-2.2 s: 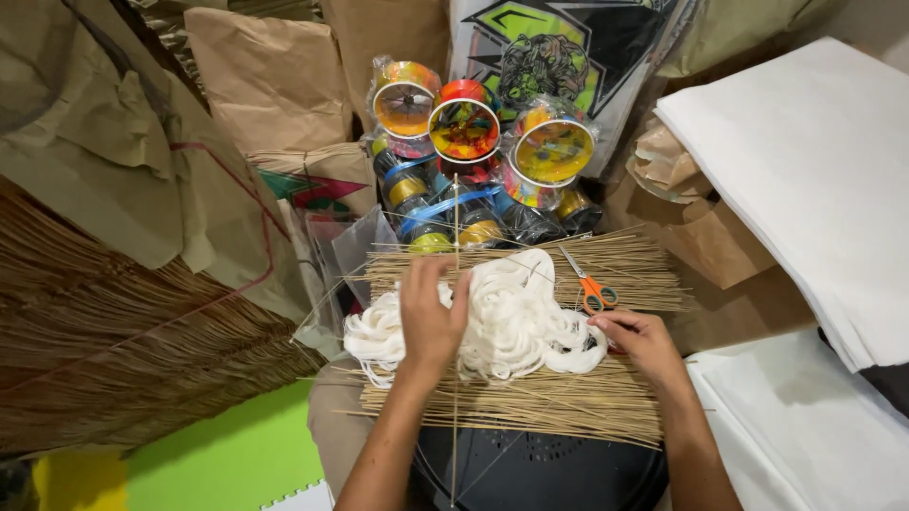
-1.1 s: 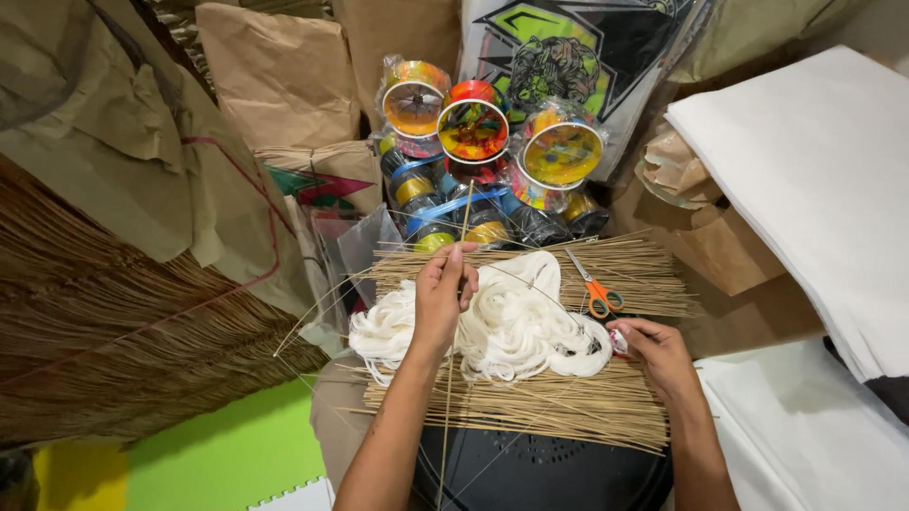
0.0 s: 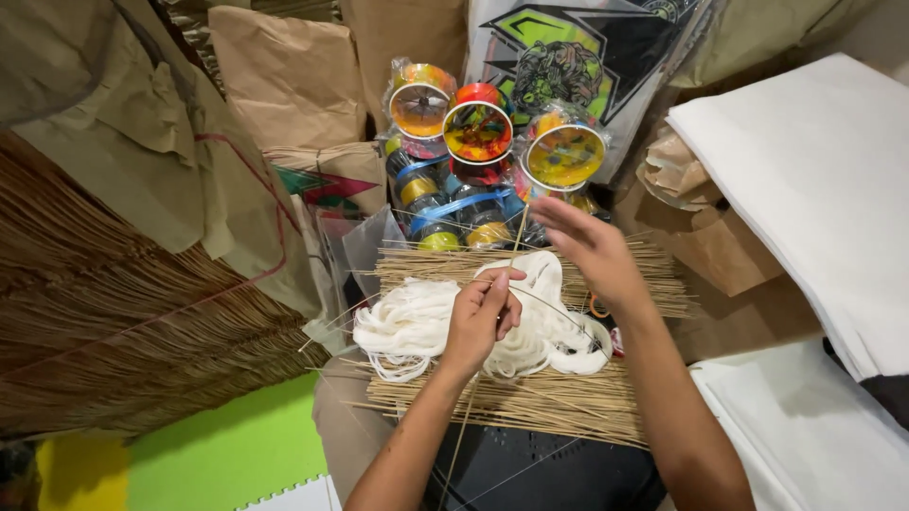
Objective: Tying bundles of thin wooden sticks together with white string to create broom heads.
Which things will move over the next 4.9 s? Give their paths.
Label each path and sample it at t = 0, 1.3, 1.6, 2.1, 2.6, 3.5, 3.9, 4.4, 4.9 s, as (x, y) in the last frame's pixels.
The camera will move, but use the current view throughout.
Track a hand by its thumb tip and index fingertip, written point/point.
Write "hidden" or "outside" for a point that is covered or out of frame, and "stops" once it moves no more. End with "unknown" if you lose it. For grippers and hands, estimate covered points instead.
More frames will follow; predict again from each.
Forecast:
cross-shaped kite frame of thin sticks and string: (486, 329) (493, 335) (491, 333) (480, 329) (486, 332) (500, 333) stops
left hand: (501, 274)/(524, 274) (507, 289)/(528, 288) (501, 283)/(522, 282) (492, 274)/(512, 273) (501, 278)/(520, 277) (442, 294)/(428, 268) (420, 284)/(429, 267) (441, 265)/(451, 274) (439, 254)/(445, 250)
right hand: (548, 238)/(541, 199) (547, 220)/(539, 213) (553, 227)/(542, 223) (546, 236)/(538, 232) (511, 243)/(504, 238) (530, 237)/(524, 238) (536, 237)/(529, 239) (528, 242)/(522, 243) (526, 246)/(523, 247)

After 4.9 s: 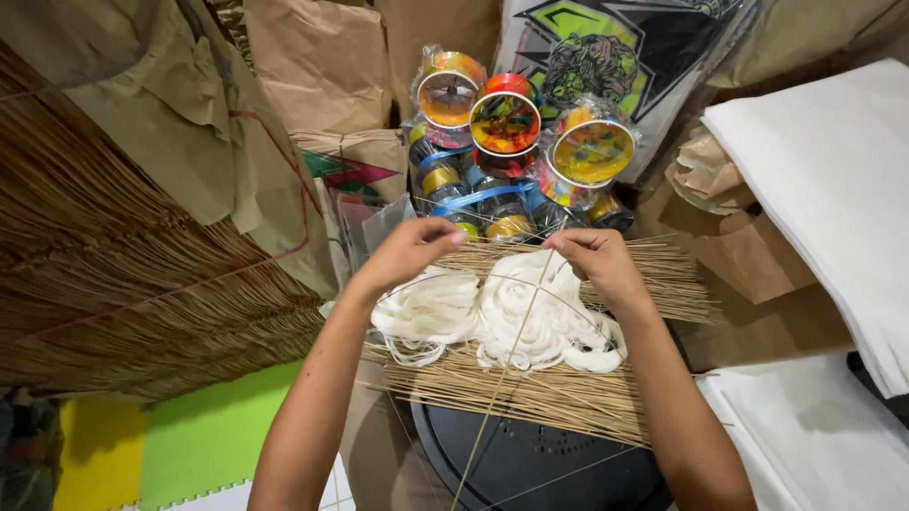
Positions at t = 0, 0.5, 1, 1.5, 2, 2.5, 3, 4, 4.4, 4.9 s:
cross-shaped kite frame of thin sticks and string: (521, 329) (522, 329) (521, 329) (522, 329) (521, 329) (518, 328) (509, 327) (494, 316) (486, 309) (473, 296)
left hand: (463, 242)/(469, 238) (461, 261)/(465, 259) (417, 283)/(418, 279) (414, 292)/(417, 284) (533, 307)/(528, 299) (539, 287)/(550, 290) (528, 282)/(538, 285) (510, 259)/(522, 262) (493, 247)/(505, 249) (474, 235)/(485, 236)
right hand: (551, 238)/(547, 240) (552, 240)/(548, 240) (550, 243)/(544, 243) (549, 241)/(544, 240) (548, 241)/(543, 241) (546, 243)/(541, 242) (563, 246)/(554, 250) (576, 262)/(565, 267) (593, 273)/(582, 276) (622, 295)/(610, 299)

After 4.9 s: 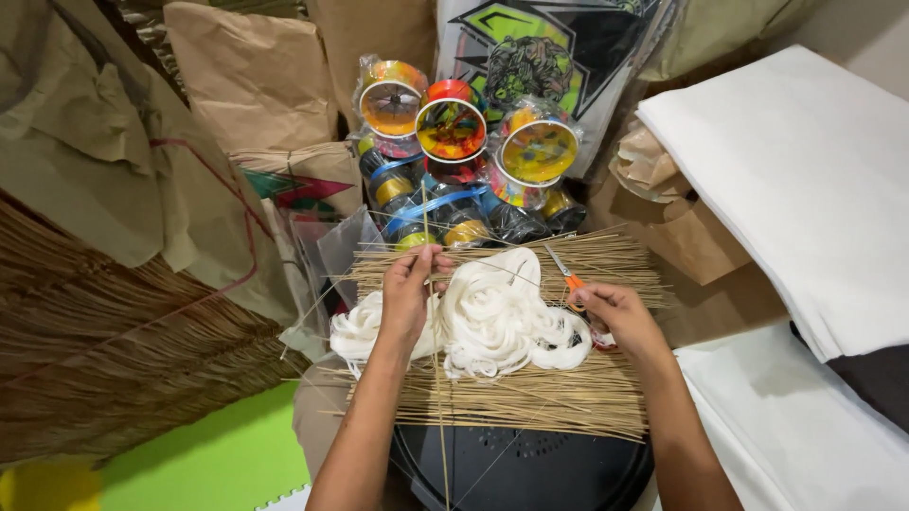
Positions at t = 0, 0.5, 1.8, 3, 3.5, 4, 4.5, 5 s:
cross-shaped kite frame of thin sticks and string: (433, 309) (429, 309) (426, 312) (421, 311) (428, 325) (429, 327) (426, 325) (422, 325)
left hand: (428, 248)/(440, 247) (421, 246)/(432, 245) (418, 244)/(429, 243) (412, 245)/(423, 243) (424, 264)/(437, 257) (425, 266)/(439, 265) stops
right hand: (579, 293)/(568, 298) (596, 313)/(587, 310) (596, 331)/(592, 326) (598, 331)/(591, 324) (601, 329)/(595, 323) (601, 332)/(596, 328) (600, 335)/(594, 330) (598, 338)/(593, 337)

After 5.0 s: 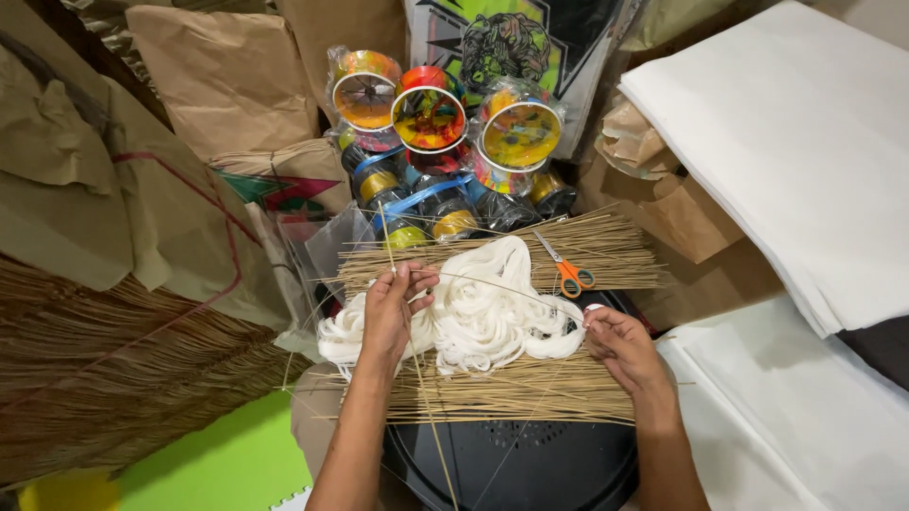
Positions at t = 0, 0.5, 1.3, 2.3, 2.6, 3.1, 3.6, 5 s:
left hand: (402, 265)/(418, 265) (402, 264)/(418, 264) (402, 265)/(417, 267) (503, 316)/(497, 322) (564, 332)/(569, 332) (561, 338)/(559, 344) (560, 339)/(556, 347) (553, 339)/(554, 342)
right hand: (590, 326)/(585, 325) (588, 333)/(581, 328) (584, 327)/(577, 325) (580, 337)/(576, 330) (582, 341)/(577, 336) (585, 346)/(580, 343) (585, 346)/(579, 345) (581, 347)/(572, 341)

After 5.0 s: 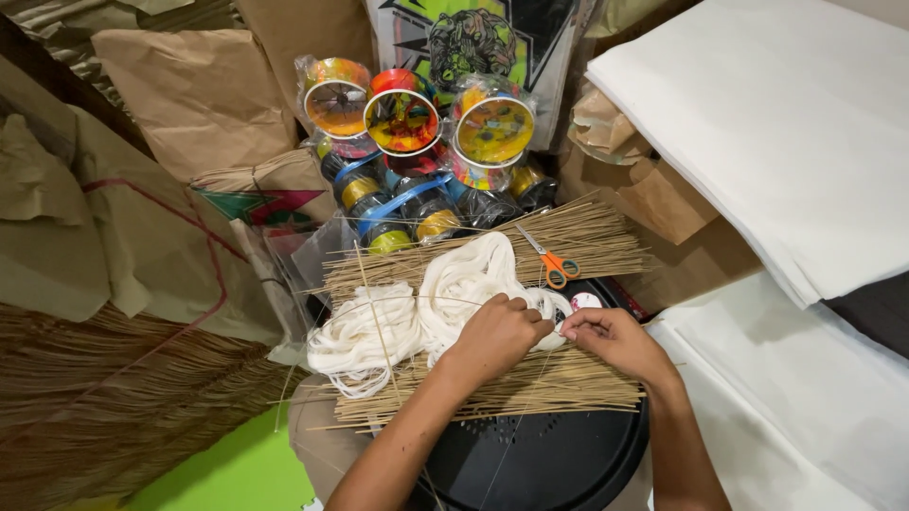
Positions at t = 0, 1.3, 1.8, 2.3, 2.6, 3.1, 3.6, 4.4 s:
cross-shaped kite frame of thin sticks and string: (381, 338) (365, 340) (362, 341) (363, 339) (369, 337) (375, 335) (370, 338) (357, 340)
left hand: (537, 331)/(539, 334) (531, 323)/(530, 328) (536, 323)/(531, 330) (532, 320)/(533, 326) (535, 316)/(535, 323) (531, 309)/(531, 315) (526, 307)/(528, 318) (519, 301)/(518, 313)
right hand: (565, 336)/(557, 331) (556, 329)/(551, 326) (560, 323)/(553, 318) (549, 329)/(545, 323) (558, 313)/(553, 308) (553, 318)/(546, 314) stops

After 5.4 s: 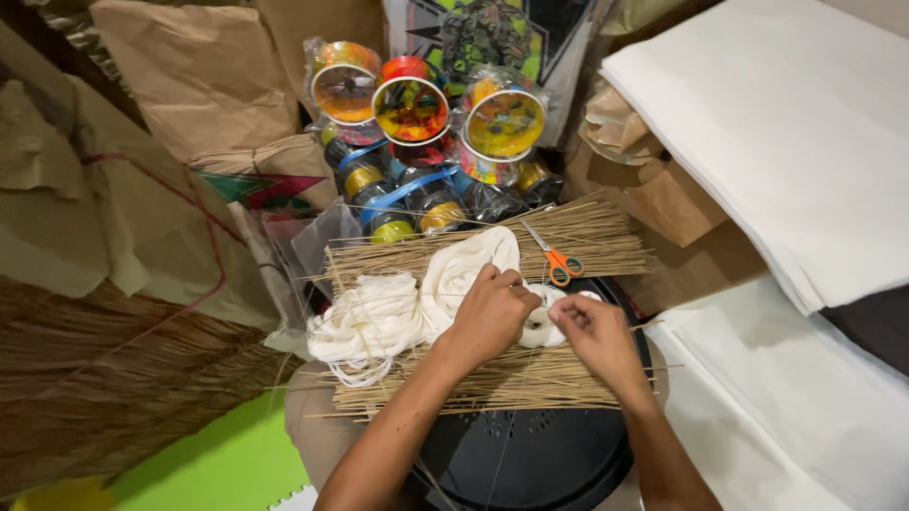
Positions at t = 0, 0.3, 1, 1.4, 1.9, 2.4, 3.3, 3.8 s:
left hand: (526, 303)/(526, 313) (525, 313)/(529, 324) (523, 309)/(525, 317) (520, 305)/(521, 319) (522, 308)/(522, 318) (519, 310)/(522, 323) (519, 323)/(521, 331) (522, 324)/(524, 335)

